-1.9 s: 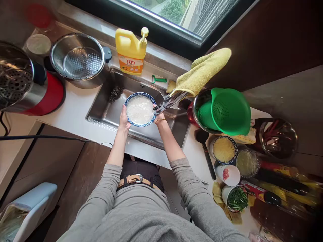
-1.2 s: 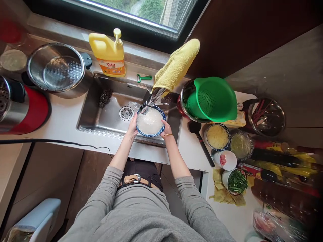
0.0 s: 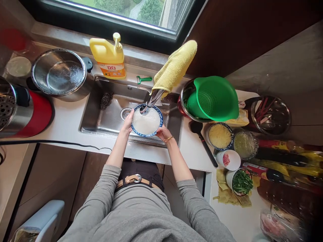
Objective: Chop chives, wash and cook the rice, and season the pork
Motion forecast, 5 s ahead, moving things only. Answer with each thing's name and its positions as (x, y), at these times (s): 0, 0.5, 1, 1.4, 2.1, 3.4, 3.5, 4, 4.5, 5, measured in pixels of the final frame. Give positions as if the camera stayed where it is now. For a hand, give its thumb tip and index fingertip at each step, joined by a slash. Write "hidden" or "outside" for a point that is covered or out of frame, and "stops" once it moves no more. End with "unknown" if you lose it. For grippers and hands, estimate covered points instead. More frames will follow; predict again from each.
blue-patterned bowl of rice: (147, 120) (159, 128) (159, 131) (160, 133) (162, 135) stops
left hand: (134, 109)/(138, 108) (148, 114)/(150, 115) (149, 118)/(152, 119) (145, 116)/(151, 116) (142, 118)/(148, 117) (150, 124)/(151, 122) (149, 125)/(151, 123) (151, 127)/(151, 124) (149, 126)/(150, 125) (153, 132)/(153, 124)
right hand: (157, 131)/(155, 121) (167, 139)/(167, 128) (168, 144)/(168, 133) (170, 145)/(170, 135) (173, 146)/(172, 133) stops

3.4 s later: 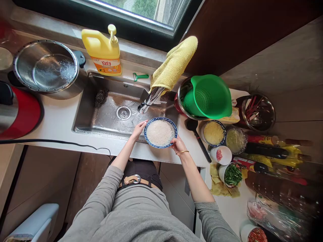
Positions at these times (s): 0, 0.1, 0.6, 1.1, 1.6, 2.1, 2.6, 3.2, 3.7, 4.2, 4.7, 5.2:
left hand: (147, 123)/(148, 121) (147, 123)/(148, 121) (148, 126)/(148, 123) (146, 124)/(148, 123) (150, 130)/(150, 123) (152, 131)/(151, 122) unknown

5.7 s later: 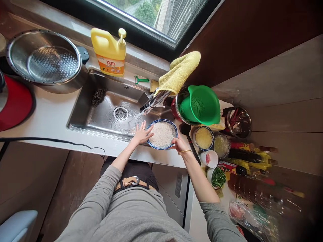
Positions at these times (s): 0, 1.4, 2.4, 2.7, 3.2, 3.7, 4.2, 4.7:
blue-patterned bowl of rice: (162, 134) (152, 133) (153, 136) (125, 134) (60, 137) (51, 131) stops
right hand: (172, 143)/(169, 130) (160, 146)/(160, 141) (161, 146)/(162, 143) (137, 141)/(134, 135) (71, 139)/(73, 134) (56, 134)/(61, 128) outside unknown

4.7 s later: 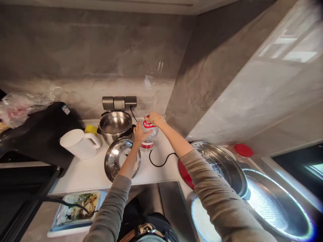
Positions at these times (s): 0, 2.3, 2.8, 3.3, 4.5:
large clear water bottle with red label: (149, 134) outside outside (158, 234) (155, 234)

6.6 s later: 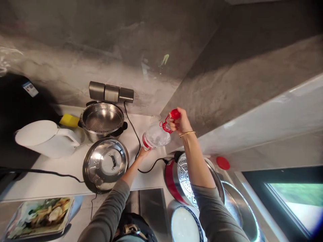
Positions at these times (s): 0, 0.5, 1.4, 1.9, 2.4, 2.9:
blue-patterned bowl of rice: (186, 225) (186, 225) (186, 225) (186, 225) (183, 227) outside
red bottle cap: (175, 114) (172, 110) (169, 115) (167, 118) stops
right hand: (174, 104)/(170, 117) (165, 112)/(167, 114) (166, 117)/(168, 116) (197, 201)/(192, 205) outside/(194, 238) outside

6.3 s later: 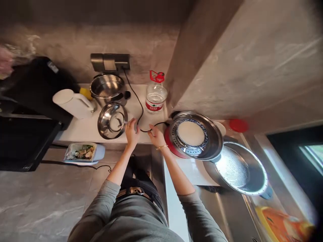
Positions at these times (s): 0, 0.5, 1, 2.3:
domed steel steamer lid: (113, 121) (111, 122) (129, 141) outside
left hand: (138, 126)/(138, 120) (114, 125)/(115, 129) (125, 156)/(126, 162) (234, 221)/(242, 204)
right hand: (148, 132)/(147, 127) (124, 128)/(120, 130) (147, 139)/(142, 145) outside

